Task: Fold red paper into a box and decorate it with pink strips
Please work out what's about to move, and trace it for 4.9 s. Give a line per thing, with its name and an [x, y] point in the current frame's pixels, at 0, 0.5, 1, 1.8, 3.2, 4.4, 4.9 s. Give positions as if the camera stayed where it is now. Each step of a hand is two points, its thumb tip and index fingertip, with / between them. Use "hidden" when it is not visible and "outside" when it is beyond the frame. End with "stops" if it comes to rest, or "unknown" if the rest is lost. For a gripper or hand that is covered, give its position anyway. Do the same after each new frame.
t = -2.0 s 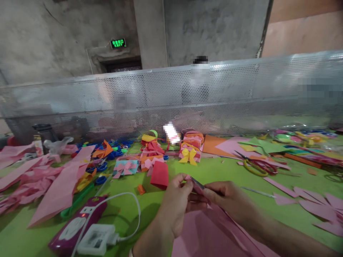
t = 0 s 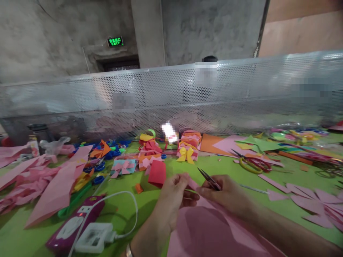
pink paper strip: [206, 196] [188, 184] [179, 177] [189, 177] [193, 187] [202, 222] [183, 211]
small thread snips: [210, 180] [210, 186] [212, 182] [225, 175] [222, 168] [229, 175] [229, 175]
left hand: [190, 176]/[193, 184] [167, 161]/[163, 167] [197, 176]/[193, 184] [162, 155]/[164, 162] [193, 191]/[193, 199] [200, 217]/[202, 216] [211, 214]/[217, 214]
right hand: [197, 189]/[206, 196] [201, 197]/[218, 201] [199, 191]/[218, 199] [218, 191]/[232, 195] [207, 182]/[216, 191] unknown

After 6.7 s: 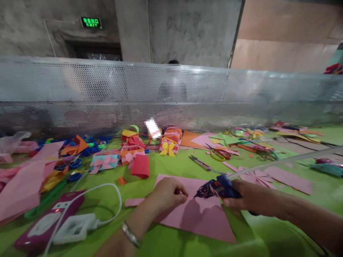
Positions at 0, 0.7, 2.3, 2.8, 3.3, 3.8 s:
pink paper strip: [160, 201] [160, 200] [160, 201] [163, 182] [169, 200] [196, 185]
dark blue glue gun: [219, 188] [218, 186] [258, 167] [265, 170] stops
left hand: [186, 198]/[189, 199] [185, 199]/[189, 199] [183, 199]/[184, 194] [173, 167]/[169, 168] [171, 161]/[161, 166] [147, 156]/[142, 153]
right hand: [218, 202]/[228, 205] [218, 200]/[230, 202] [267, 163]/[255, 161] [208, 202]/[202, 200] [169, 175]/[167, 174] [182, 149]/[183, 154]

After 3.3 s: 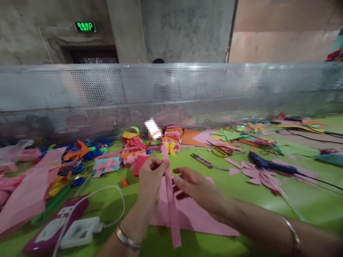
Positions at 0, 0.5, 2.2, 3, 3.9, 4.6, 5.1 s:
pink paper strip: [171, 200] [198, 184] [197, 171] [179, 161] [180, 163] [186, 168] [188, 159]
red folded paper box: [140, 165] [145, 167] [163, 163] [165, 166] [170, 169] [174, 173] [173, 173]
left hand: [172, 162]/[162, 167] [148, 157]/[143, 154] [158, 157]/[153, 160] [163, 157]/[161, 158] [167, 159]/[164, 161] [172, 162]/[170, 165] [171, 161]/[169, 163]
right hand: [171, 175]/[169, 174] [182, 149]/[183, 154] [193, 139]/[188, 150] [179, 159]/[187, 165] [181, 162]/[179, 160] [183, 168]/[174, 160] [184, 169]/[178, 166]

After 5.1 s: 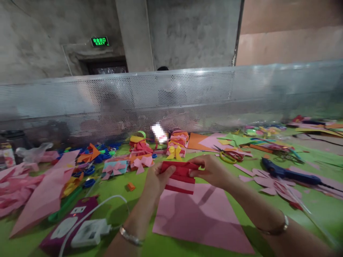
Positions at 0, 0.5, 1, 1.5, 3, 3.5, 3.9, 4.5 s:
pink paper strip: [194, 164] [197, 156] [199, 147] [198, 140] [174, 152] [175, 167] [156, 156] [166, 150]
red folded paper box: [178, 177] [177, 178] [170, 168] [173, 171] [182, 179] [174, 175] [179, 177] [167, 179]
left hand: [177, 165]/[175, 167] [177, 168]/[175, 167] [165, 160]/[163, 159] [158, 167]/[150, 150] [173, 169]/[176, 171] [171, 167]/[177, 160] [174, 170]/[181, 166] [153, 158]/[143, 143]
right hand: [190, 174]/[184, 170] [188, 173]/[184, 162] [185, 157]/[190, 167] [182, 158]/[186, 165] [180, 169]/[187, 175] [181, 170]/[178, 172] [181, 168]/[185, 177] [196, 169]/[188, 174]

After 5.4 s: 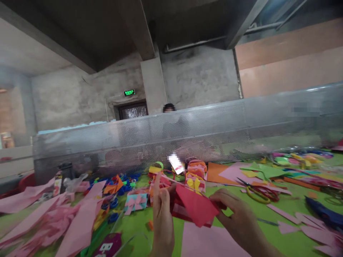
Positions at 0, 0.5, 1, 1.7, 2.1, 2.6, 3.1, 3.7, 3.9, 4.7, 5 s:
pink paper strip: [174, 181] [175, 176] [171, 183] [163, 186] [165, 183] [199, 206] [198, 211] [193, 212] [190, 209] [191, 217] [192, 218]
small thread snips: [238, 202] [238, 202] [238, 202] [238, 202] [238, 202] [238, 202] [238, 202] [206, 202] [206, 208] [200, 220] [200, 219]
red folded paper box: [194, 206] [193, 207] [195, 215] [188, 213] [186, 211] [194, 247] outside outside outside stops
right hand: [216, 206]/[210, 207] [205, 205]/[207, 209] [202, 212]/[210, 223] [199, 213]/[204, 220] [196, 207]/[205, 220] [323, 203]/[336, 218] [246, 199]/[252, 203] [213, 203]/[212, 213] [207, 203]/[209, 217] [200, 214]/[205, 232] [200, 213]/[205, 231]

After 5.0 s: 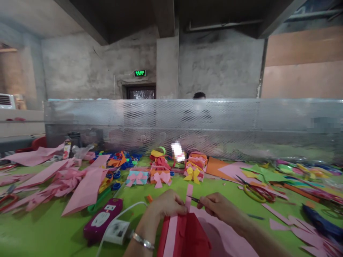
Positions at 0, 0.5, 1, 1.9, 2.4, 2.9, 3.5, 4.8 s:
pink paper strip: [189, 199] [189, 200] [190, 201] [192, 209] [194, 212] stops
small thread snips: [197, 201] [197, 201] [197, 202] [211, 209] [211, 209] [211, 209] hidden hidden
dark blue glue gun: [324, 223] [324, 223] [324, 223] [324, 223] [310, 179] [236, 211] [232, 214] [237, 220]
red folded paper box: [184, 236] [184, 237] [184, 238] [185, 246] [190, 250] [192, 251] [191, 256] [190, 255]
left hand: [185, 215]/[183, 219] [186, 215]/[182, 219] [187, 216]/[182, 220] [188, 222]/[184, 221] [189, 223]/[188, 225] [190, 225]/[188, 225] [189, 228]/[187, 228] [188, 223]/[186, 226]

